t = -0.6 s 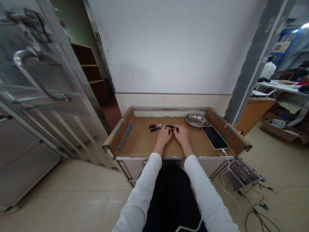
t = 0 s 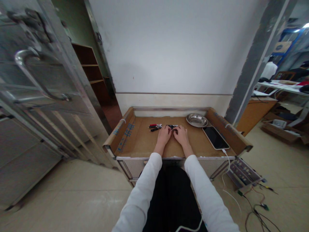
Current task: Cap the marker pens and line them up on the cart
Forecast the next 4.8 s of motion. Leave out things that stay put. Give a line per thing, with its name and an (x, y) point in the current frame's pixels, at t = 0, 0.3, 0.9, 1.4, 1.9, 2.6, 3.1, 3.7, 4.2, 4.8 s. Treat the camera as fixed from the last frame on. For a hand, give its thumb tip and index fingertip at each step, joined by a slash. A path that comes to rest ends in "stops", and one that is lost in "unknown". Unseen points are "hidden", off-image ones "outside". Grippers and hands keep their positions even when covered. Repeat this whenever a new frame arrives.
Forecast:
black marker pen: (155, 130) (155, 130) (155, 130) (155, 130) (155, 129) (165, 128) stops
left hand: (170, 131)/(171, 131) (168, 131)/(169, 130) (169, 131)/(170, 131) (169, 132)/(170, 131) (161, 130)/(158, 127) (167, 127)/(168, 127) (167, 125)/(165, 124) (161, 124)/(161, 122) stops
right hand: (175, 131)/(173, 130) (176, 131)/(175, 129) (178, 131)/(176, 131) (178, 131)/(175, 130) (175, 132)/(170, 131) (175, 130)/(172, 123) (171, 132)/(169, 130) (170, 133)/(170, 132) stops

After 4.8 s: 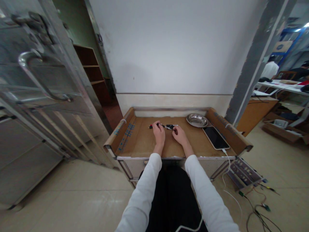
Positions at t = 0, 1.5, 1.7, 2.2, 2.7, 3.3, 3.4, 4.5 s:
black marker pen: (167, 127) (171, 129) stops
left hand: (159, 125)/(160, 122) (167, 128)/(170, 126) (170, 128)/(172, 127) (169, 132)/(171, 130) (169, 131)/(170, 130) stops

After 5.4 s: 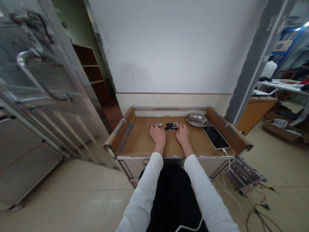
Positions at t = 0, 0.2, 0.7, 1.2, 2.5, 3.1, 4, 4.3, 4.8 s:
black marker pen: (156, 127) (156, 127) (159, 128) (165, 125) (167, 127) (171, 129) stops
left hand: (159, 129)/(157, 126) (160, 130)/(157, 125) (157, 130)/(156, 128) (166, 126)/(167, 126) (164, 124)/(163, 121) (169, 128)/(170, 128) stops
right hand: (179, 131)/(177, 128) (179, 131)/(178, 127) (178, 131)/(177, 127) (176, 130)/(175, 122) (172, 131)/(170, 131) (179, 126)/(177, 126) (175, 128)/(174, 128) (172, 130)/(171, 130) (172, 130)/(170, 129)

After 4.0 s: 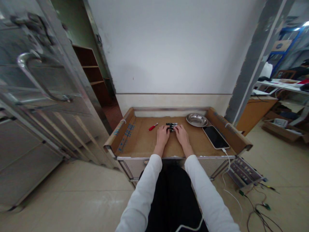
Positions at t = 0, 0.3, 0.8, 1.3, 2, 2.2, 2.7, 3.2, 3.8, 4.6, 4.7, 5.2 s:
red marker pen: (154, 127) (154, 127) (154, 127) (154, 127) (154, 127) (154, 127) (154, 127) (154, 127) (155, 127) (169, 128) stops
left hand: (168, 130)/(170, 127) (170, 129)/(171, 127) (170, 129)/(172, 128) (170, 130)/(171, 128) (168, 132)/(170, 130) (169, 132)/(169, 131) (168, 131)/(168, 131) (166, 128)/(166, 129) (160, 131)/(157, 127) (169, 128)/(171, 126) (169, 127)/(169, 124) (166, 125)/(164, 121)

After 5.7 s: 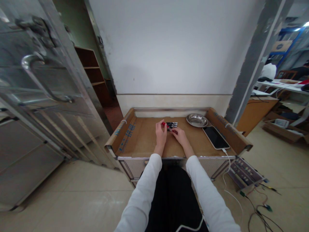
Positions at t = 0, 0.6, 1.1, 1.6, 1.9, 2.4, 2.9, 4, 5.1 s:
red marker pen: (168, 127) (165, 128) (172, 132) stops
left hand: (165, 124)/(164, 121) (162, 124)/(161, 123) (171, 132)/(170, 133) (170, 129)/(171, 127) (172, 130)/(172, 129) (171, 133)/(171, 134) (170, 133)/(170, 132) (170, 132)/(170, 132) (163, 131)/(163, 129)
right hand: (171, 132)/(170, 131) (175, 128)/(173, 129) (178, 126)/(176, 127) (174, 129)/(173, 129) (174, 130)/(172, 129) (176, 128)/(176, 125) (174, 131)/(173, 130) (175, 130)/(175, 128) (180, 131)/(177, 128)

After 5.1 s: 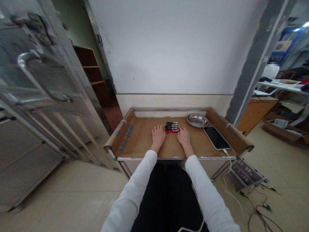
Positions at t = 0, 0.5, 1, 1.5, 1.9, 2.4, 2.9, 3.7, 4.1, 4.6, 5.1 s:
left hand: (163, 131)/(163, 129) (162, 131)/(163, 129) (169, 133)/(170, 131) (171, 135)/(172, 134) (171, 134)/(171, 134) (170, 134)/(172, 134) (170, 131)/(171, 132) (170, 129)/(171, 127) stops
right hand: (180, 131)/(178, 128) (180, 132)/(177, 127) (180, 130)/(179, 129) (177, 132)/(175, 133) (176, 132)/(175, 132) (176, 132)/(175, 132) (175, 133)/(174, 132) (175, 128)/(173, 128) stops

